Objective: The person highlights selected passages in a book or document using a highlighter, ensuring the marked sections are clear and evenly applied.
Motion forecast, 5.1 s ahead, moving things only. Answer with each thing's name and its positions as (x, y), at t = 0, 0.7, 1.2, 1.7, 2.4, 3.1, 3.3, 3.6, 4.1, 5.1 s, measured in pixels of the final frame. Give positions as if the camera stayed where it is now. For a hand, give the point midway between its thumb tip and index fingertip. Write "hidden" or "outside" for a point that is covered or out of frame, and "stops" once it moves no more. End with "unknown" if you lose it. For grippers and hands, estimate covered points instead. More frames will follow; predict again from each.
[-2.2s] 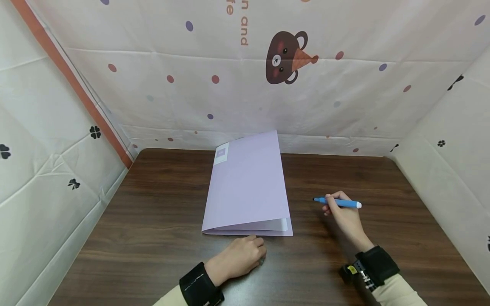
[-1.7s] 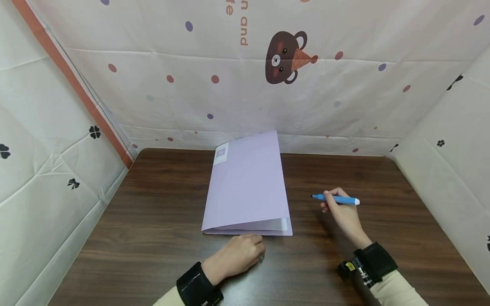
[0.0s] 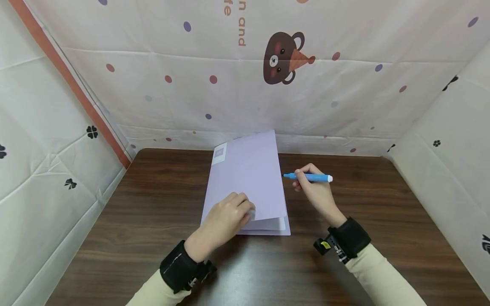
blue highlighter: (309, 177) (298, 172) (293, 167) (290, 164) (288, 165) (284, 167) (284, 167) (283, 169) (284, 172) (287, 173)
clear highlighter cap: (252, 213) (251, 190) (250, 174) (251, 164) (255, 166) (255, 168) (254, 169) (254, 170) (256, 174) (258, 175)
left hand: (252, 214) (252, 191) (252, 175) (252, 163) (257, 166) (259, 167) (260, 170) (260, 172) (262, 176) (265, 177)
right hand: (298, 174) (286, 169) (280, 164) (277, 162) (274, 163) (270, 165) (270, 166) (270, 168) (272, 171) (272, 172)

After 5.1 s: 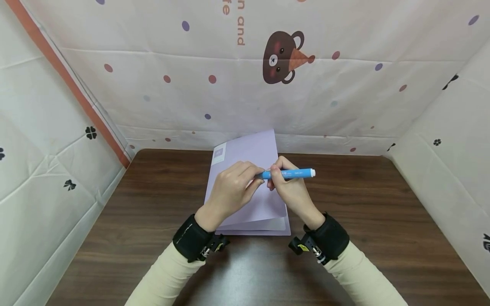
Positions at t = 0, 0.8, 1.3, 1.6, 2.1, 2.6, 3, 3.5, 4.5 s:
blue highlighter: (287, 174) (290, 176) (306, 174) (314, 174) (321, 176) (322, 181) (319, 186) (316, 186) (309, 185)
clear highlighter cap: (258, 176) (260, 177) (276, 174) (286, 174) (299, 184) (309, 198) (313, 205) stops
left hand: (265, 178) (265, 179) (257, 179) (252, 181) (242, 183) unknown
right hand: (272, 173) (277, 175) (293, 172) (302, 171) (314, 176) (319, 184) (321, 190) (317, 191) (311, 184)

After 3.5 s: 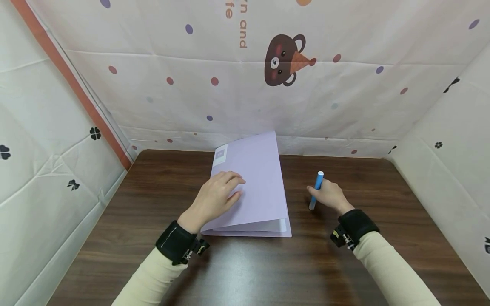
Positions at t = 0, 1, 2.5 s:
blue highlighter: (317, 188) (310, 187) (307, 192)

